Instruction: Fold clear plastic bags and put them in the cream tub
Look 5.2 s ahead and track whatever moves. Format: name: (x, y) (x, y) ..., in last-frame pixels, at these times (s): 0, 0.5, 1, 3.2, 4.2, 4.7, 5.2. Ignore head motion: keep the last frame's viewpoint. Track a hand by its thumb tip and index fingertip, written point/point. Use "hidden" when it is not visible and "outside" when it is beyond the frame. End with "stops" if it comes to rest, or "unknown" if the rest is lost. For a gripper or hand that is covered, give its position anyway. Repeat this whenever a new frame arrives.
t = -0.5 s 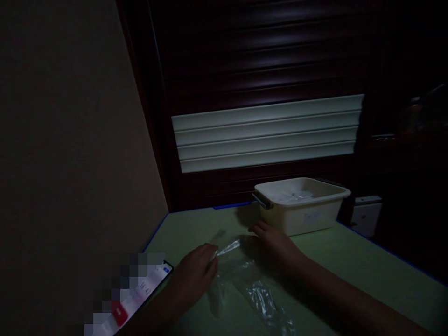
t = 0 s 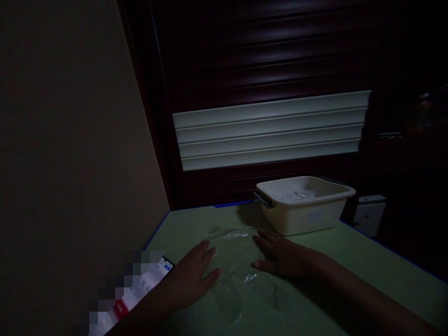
clear plastic bag: (239, 267) (239, 269) (235, 267) (249, 262) (246, 261) stops
left hand: (218, 272)/(217, 251) (228, 290)/(227, 258) (225, 283)/(229, 259) (224, 295)/(226, 299) (212, 285)/(226, 282) (228, 318)/(225, 310) (230, 308)/(227, 297)
right hand: (254, 267)/(253, 238) (251, 265)/(245, 240) (251, 282)/(243, 281) (243, 287)/(249, 301) (241, 322)/(228, 295) (241, 321)/(231, 287) (259, 313)/(241, 293)

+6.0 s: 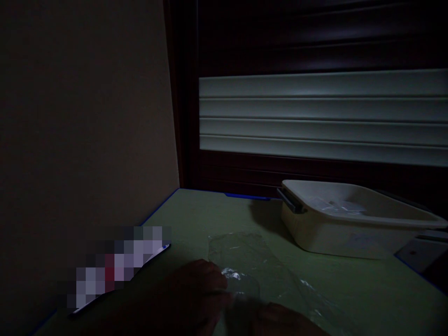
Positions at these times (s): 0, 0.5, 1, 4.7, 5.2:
clear plastic bag: (252, 278) (253, 279) (241, 280) (247, 282) (243, 279)
left hand: (211, 310)/(232, 308) (213, 324)/(232, 315) outside/(230, 324) outside/(240, 335) outside

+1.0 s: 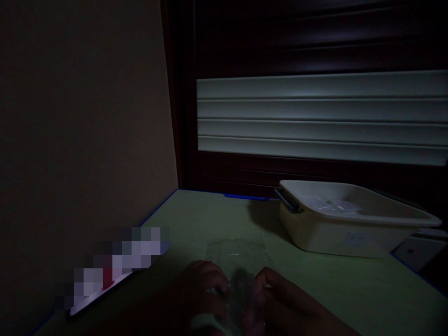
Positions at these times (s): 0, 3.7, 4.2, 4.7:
left hand: outside/(228, 325) outside/(238, 335) outside outside

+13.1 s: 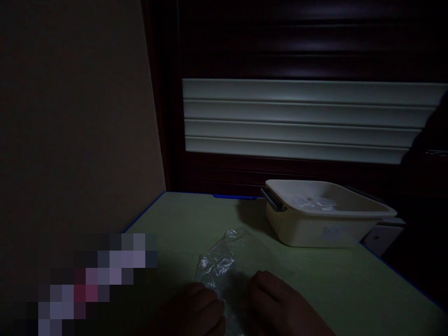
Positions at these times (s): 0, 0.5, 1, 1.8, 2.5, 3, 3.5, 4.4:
clear plastic bag: (237, 278) (235, 281) (231, 280) (234, 298) (235, 299) (235, 297) (236, 305) (229, 315)
right hand: (249, 308)/(243, 315) (244, 330)/outside (244, 321)/(246, 333) (257, 276)/(249, 284) (255, 253)/(259, 258) (254, 263)/(254, 244) (257, 265)/(261, 269) unknown

